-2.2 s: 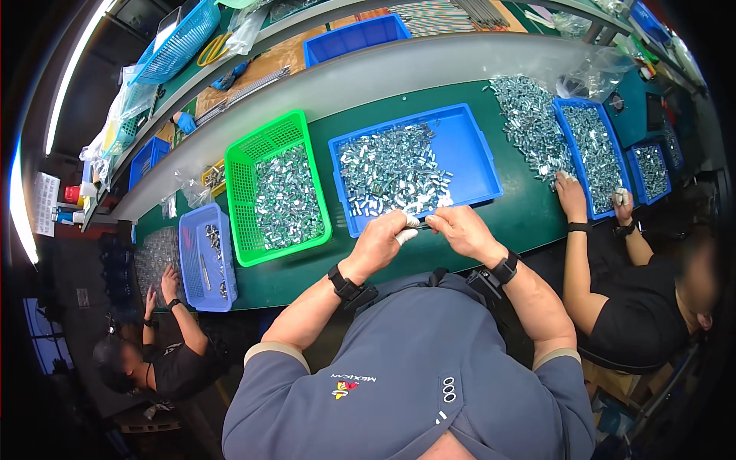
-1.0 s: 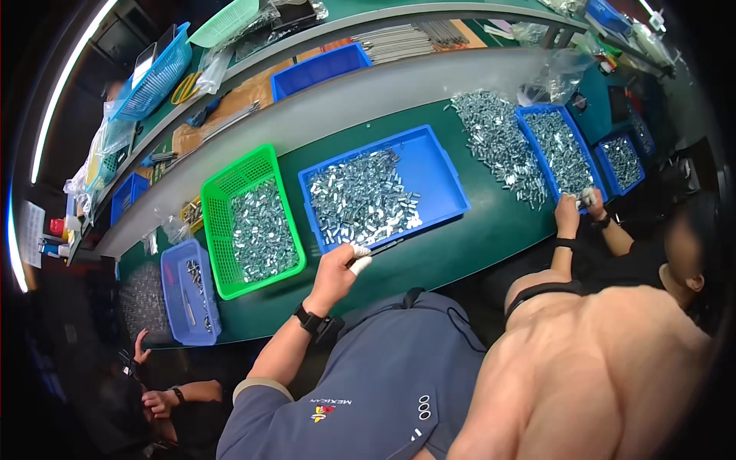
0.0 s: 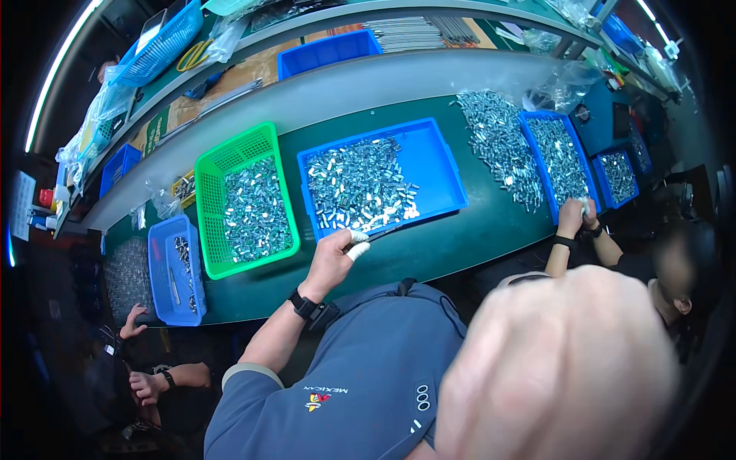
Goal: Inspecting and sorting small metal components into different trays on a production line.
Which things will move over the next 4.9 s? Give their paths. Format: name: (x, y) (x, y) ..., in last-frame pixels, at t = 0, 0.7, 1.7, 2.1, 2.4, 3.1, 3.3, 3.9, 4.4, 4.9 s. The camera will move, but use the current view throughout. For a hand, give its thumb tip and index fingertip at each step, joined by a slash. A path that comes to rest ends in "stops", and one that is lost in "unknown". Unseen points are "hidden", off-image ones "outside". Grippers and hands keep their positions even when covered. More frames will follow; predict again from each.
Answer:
thin metal file: (381, 233) (395, 253) (437, 287) (448, 291) (442, 289) (413, 228) (417, 225) (418, 228) (406, 232) (404, 237)
small silver metal component: hidden hidden hidden hidden (338, 202) (401, 224) (406, 226) (404, 229) (398, 230) (397, 237)
left hand: (367, 246)/(361, 241) (387, 256)/(385, 247) (280, 216)/(275, 211) (340, 198)/(339, 190) (344, 204)/(342, 199) (397, 210)/(396, 212) (401, 216)/(402, 216) (398, 226)/(399, 221) (397, 232)/(398, 226) (393, 235)/(394, 229)
right hand: (584, 234)/(575, 232) (400, 246)/(401, 260) (440, 293)/(439, 293) (448, 294)/(446, 295) (448, 289)/(445, 290) (421, 230)/(416, 223) (427, 227)/(424, 219) (419, 227)/(421, 229) (414, 230)/(415, 232) (407, 236)/(409, 242)

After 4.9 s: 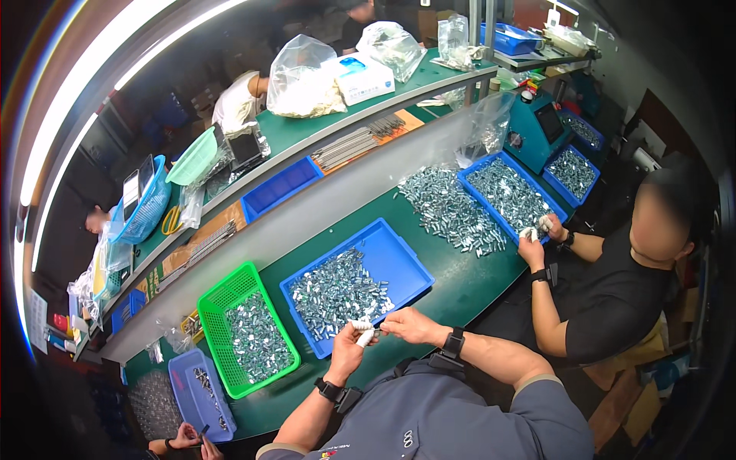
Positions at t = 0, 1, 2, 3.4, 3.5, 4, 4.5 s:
thin metal file: (381, 330) (388, 346) (405, 328) (368, 318) (371, 318) (378, 322) (379, 320)
small silver metal component: (375, 332) (382, 347) hidden hidden hidden hidden hidden
left hand: (371, 331)/(370, 326) (380, 348)/(380, 346) (285, 339)/(280, 334) (361, 326)/(360, 320) (364, 325)/(363, 320) (371, 328)/(369, 321) (370, 326)/(369, 320)
right hand: (382, 328)/(388, 332) (389, 342)/(394, 352) (406, 331)/(405, 329) (375, 317)/(372, 314) (377, 316)/(375, 313) (381, 318)/(385, 320) (379, 317)/(383, 321)

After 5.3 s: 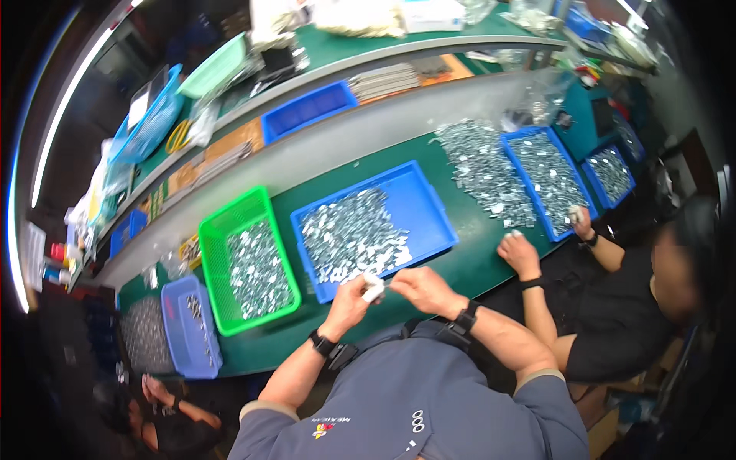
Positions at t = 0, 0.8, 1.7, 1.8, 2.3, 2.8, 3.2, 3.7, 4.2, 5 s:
thin metal file: (389, 286) (421, 323) (446, 310) (440, 303) (436, 299) (415, 286) (384, 286) (390, 285) stops
small silver metal component: hidden hidden hidden hidden hidden (359, 257) (365, 275) (380, 283) stops
left hand: (381, 286)/(381, 288) (302, 270)/(296, 263) (365, 244)/(369, 240) (362, 244)/(365, 240) (361, 247)/(361, 242) (362, 262)/(360, 258) (365, 273)/(362, 267) (382, 293)/(380, 285) (387, 300)/(385, 290) (383, 297)/(382, 291)
right hand: (393, 285)/(397, 287) (429, 322)/(430, 326) (449, 311)/(445, 311) (444, 306)/(439, 304) (442, 305)/(435, 298) (421, 288)/(417, 283) (395, 288)/(392, 283) (397, 287)/(395, 282) (394, 290)/(399, 288) (395, 292)/(396, 289)

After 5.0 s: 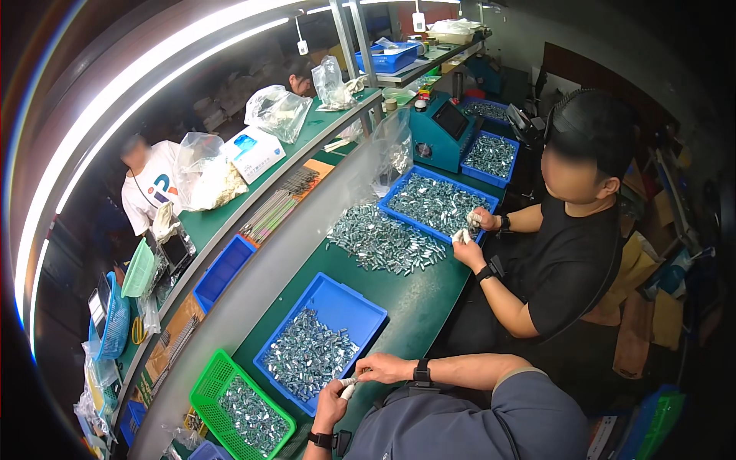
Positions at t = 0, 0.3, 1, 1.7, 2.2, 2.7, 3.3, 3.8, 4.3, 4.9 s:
thin metal file: (355, 378) (355, 377) (353, 379) (353, 377) (356, 384) (366, 386) (387, 359) (386, 357) (347, 363) (345, 362)
left hand: (355, 388)/(353, 384) (357, 386)/(354, 381) (352, 383)/(353, 381) (354, 383)/(354, 381) (356, 389)/(353, 383) (360, 390)/(362, 392) (278, 410)/(271, 407) (341, 359)/(335, 356) (339, 367)/(333, 368) (335, 368)/(332, 366)
right hand: (359, 379)/(360, 376) (360, 378)/(362, 375) (354, 376)/(356, 373) (356, 376)/(360, 375) (358, 380)/(364, 380) (366, 383)/(371, 384) (388, 358)/(390, 359) (388, 356)/(390, 357) (355, 361)/(352, 358) (348, 364)/(344, 359)

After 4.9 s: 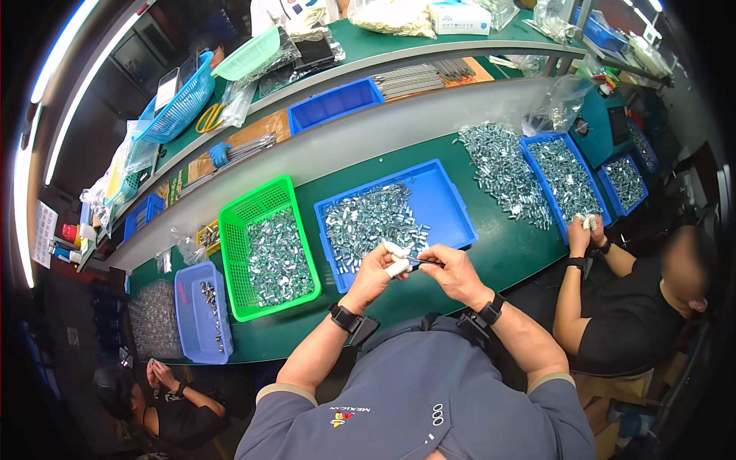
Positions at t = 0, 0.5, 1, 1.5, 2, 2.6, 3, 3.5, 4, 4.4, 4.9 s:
thin metal file: (421, 262) (419, 260) (423, 260) (424, 264) (419, 273) (432, 270) (427, 270) (425, 278) (433, 275) stops
small silver metal component: (409, 262) (413, 262) (411, 260) (415, 266) (409, 276) (424, 275) (417, 275) (416, 282) (418, 278) (421, 281) (424, 282)
left hand: (406, 261)/(403, 258) (410, 261)/(410, 253) (409, 264)/(409, 256) (411, 269)/(415, 269) (408, 274)/(411, 279) (418, 268)/(425, 284) (416, 269)/(421, 281) (416, 274)/(421, 281) (414, 270)/(421, 284) (418, 276)/(424, 283) (420, 284)/(423, 277)
right hand: (423, 266)/(422, 258) (425, 260)/(425, 255) (427, 261)/(430, 265) (430, 265)/(429, 260) (426, 273)/(428, 271) (439, 272)/(442, 269) (436, 268)/(437, 266) (437, 274)/(437, 275) stops

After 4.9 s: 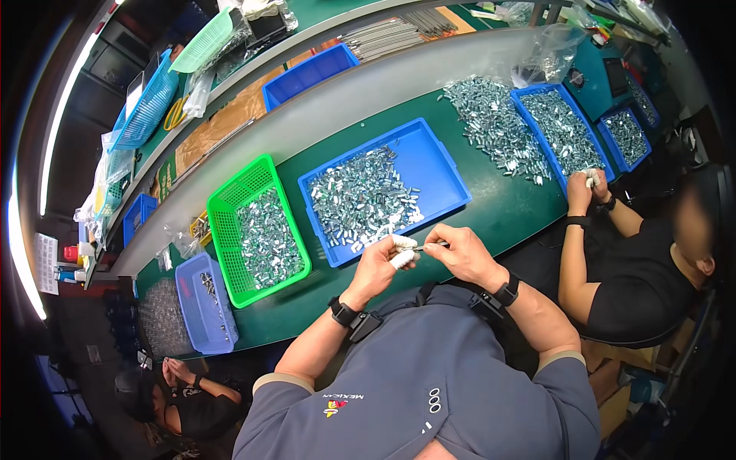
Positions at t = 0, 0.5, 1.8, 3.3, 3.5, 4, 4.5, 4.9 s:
thin metal file: (421, 247) (418, 246) (444, 256) (436, 257) (437, 256) (442, 240) (420, 235) (415, 241)
left hand: (410, 253)/(413, 245) (409, 251)/(411, 243) (402, 210)/(400, 201) (400, 205)/(402, 201) (407, 208)/(404, 204) (407, 212)/(403, 207) (405, 245)/(403, 234) (409, 250)/(407, 240)
right hand: (427, 247)/(430, 245) (423, 241)/(427, 245) (450, 256)/(452, 257) (443, 256)/(445, 256) (444, 255)/(445, 254) (449, 245)/(448, 242) (429, 237)/(425, 231) (424, 241)/(429, 240)

